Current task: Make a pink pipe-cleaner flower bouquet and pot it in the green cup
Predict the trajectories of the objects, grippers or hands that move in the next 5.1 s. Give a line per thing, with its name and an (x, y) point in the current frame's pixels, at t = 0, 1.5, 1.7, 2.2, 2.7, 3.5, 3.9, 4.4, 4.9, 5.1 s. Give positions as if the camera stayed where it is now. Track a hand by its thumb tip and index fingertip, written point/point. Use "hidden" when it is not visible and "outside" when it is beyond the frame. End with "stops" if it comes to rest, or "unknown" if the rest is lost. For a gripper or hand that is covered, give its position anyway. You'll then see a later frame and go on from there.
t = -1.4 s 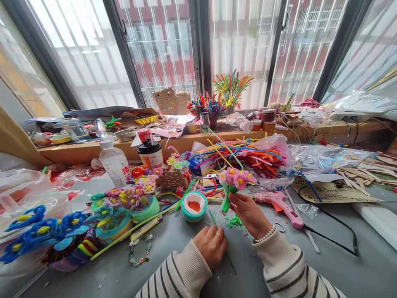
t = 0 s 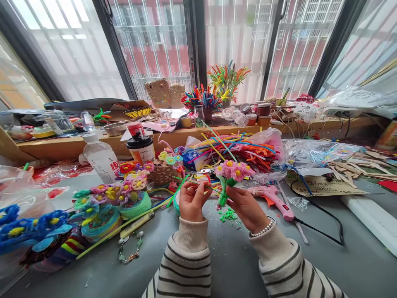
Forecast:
thin green twist tie: (205, 185) (208, 194) (209, 209) (214, 191) (214, 188) (215, 186) (218, 186) (224, 187) hidden hidden
left hand: (205, 185)/(197, 187) (207, 187)/(199, 185) (209, 194)/(203, 187) (215, 189)/(203, 176) (217, 189)/(209, 181) (219, 189)/(209, 182) (219, 190)/(219, 187) (226, 197)/(223, 186) (225, 197)/(222, 187) (223, 198)/(220, 187)

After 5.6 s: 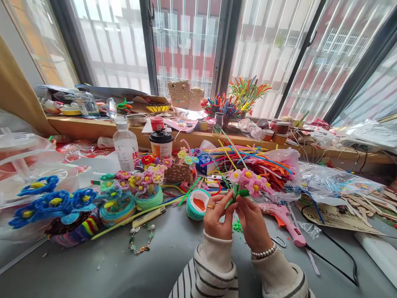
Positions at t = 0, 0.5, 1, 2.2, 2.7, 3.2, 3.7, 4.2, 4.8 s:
pink pipe-cleaner flower bouquet: (246, 184) (243, 182) (241, 184) (246, 190) (244, 189) (244, 189) (235, 185) (230, 180) (254, 202)
left hand: (233, 204)/(230, 192) (229, 204)/(227, 192) (230, 202)/(226, 194) (240, 208)/(233, 208) (238, 207)/(232, 205) (239, 207)/(233, 207) (231, 204)/(225, 202) (228, 200)/(221, 199) (240, 212)/(241, 213)
right hand: (238, 196)/(233, 192) (235, 196)/(232, 187) (234, 198)/(231, 196) (241, 203)/(237, 200) (237, 203)/(232, 197) (237, 203)/(233, 199) (236, 208)/(232, 199) (256, 226)/(253, 226) (242, 206)/(248, 216)

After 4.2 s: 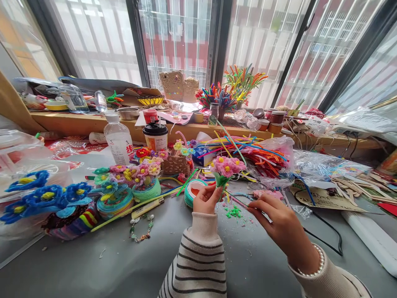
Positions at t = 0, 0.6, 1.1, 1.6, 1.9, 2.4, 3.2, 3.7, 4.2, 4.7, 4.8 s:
pink pipe-cleaner flower bouquet: (226, 170) (249, 189) (274, 209) (247, 192) (226, 172) (222, 170) (246, 179) (246, 179) (231, 171) (233, 171) (236, 172)
thin green twist tie: (234, 199) (239, 198) (243, 197) (238, 190) (235, 187) (232, 182) hidden hidden (236, 192) (239, 196) (238, 197)
left hand: (224, 188)/(218, 188) (236, 199)/(237, 200) (250, 213)/(249, 212) (237, 205)/(234, 196) (225, 193)/(223, 190) (225, 189)/(224, 185) (238, 199)/(234, 188) (237, 199)/(233, 188) (227, 190)/(222, 183) (229, 191)/(224, 185) (229, 191)/(225, 185)
right hand: (251, 210)/(248, 211) (238, 193)/(244, 201) (238, 186)/(239, 186) (238, 180)/(238, 184) (239, 183)/(241, 189) (236, 183)/(237, 190) (235, 194)/(238, 203) unknown

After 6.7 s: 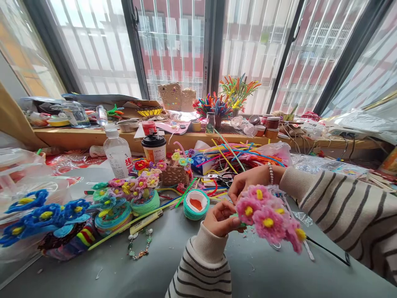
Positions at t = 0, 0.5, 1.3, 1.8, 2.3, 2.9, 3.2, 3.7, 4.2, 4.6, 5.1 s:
pink pipe-cleaner flower bouquet: (265, 215) (232, 181) (226, 178) (227, 181) (226, 180) (236, 185) (234, 186) (232, 183) (234, 184) (230, 185) (229, 184)
left hand: (241, 221)/(234, 213) (227, 203)/(224, 197) (226, 201)/(223, 197) (233, 205)/(232, 211) (232, 202)/(232, 210) (231, 206)/(231, 213) (231, 204)/(231, 207) (238, 208)/(240, 215) (240, 209)/(240, 219) (234, 208)/(234, 219) (233, 216)/(232, 231)
right hand: (238, 201)/(238, 198) (226, 192)/(229, 197) (229, 195)/(228, 199) (232, 197)/(232, 204) (232, 196)/(234, 205) (234, 199)/(233, 201) (235, 199)/(234, 202) (235, 200)/(239, 206) (236, 201)/(236, 208) (233, 201)/(234, 208) (241, 203)/(235, 209)

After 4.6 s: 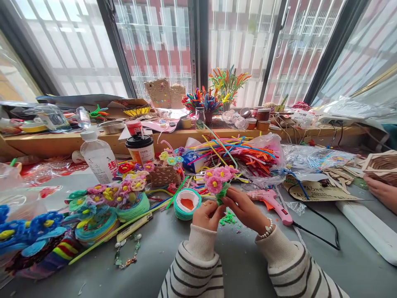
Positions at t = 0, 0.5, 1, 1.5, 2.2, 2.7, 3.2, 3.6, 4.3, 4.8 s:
pink pipe-cleaner flower bouquet: (220, 182) (216, 182) (220, 181) (217, 180) (213, 177) (214, 177) (225, 181) (230, 184) (223, 180) (223, 184)
left hand: (225, 206)/(225, 216) (220, 217)/(221, 231) (221, 218)/(218, 231) (218, 211)/(221, 222) (220, 205)/(223, 213) (223, 205)/(226, 212) (226, 212)/(232, 227) (227, 215)/(231, 227) (228, 209)/(232, 217) (227, 212)/(230, 222)
right hand: (223, 198)/(224, 206) (230, 201)/(224, 207) (226, 210)/(220, 213) (229, 205)/(225, 207) (227, 202)/(222, 201) (229, 204)/(223, 203) (228, 202)/(223, 207) (236, 207)/(218, 215) (227, 200)/(220, 206) (228, 203)/(220, 208)

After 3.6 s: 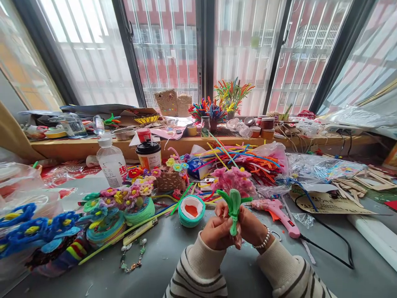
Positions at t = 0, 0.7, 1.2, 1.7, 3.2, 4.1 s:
pink pipe-cleaner flower bouquet: (234, 191) (228, 187) (227, 191) (226, 190) (226, 190) (228, 187)
left hand: (231, 222)/(235, 236) (233, 217)/(236, 225) (232, 220)/(235, 230) (226, 221)/(232, 231) (225, 222)/(229, 231) (228, 213)/(232, 221)
right hand: (241, 215)/(223, 222) (231, 208)/(224, 213) (232, 211)/(225, 215) (231, 212)/(221, 220) (237, 214)/(233, 215) (237, 199)/(233, 193)

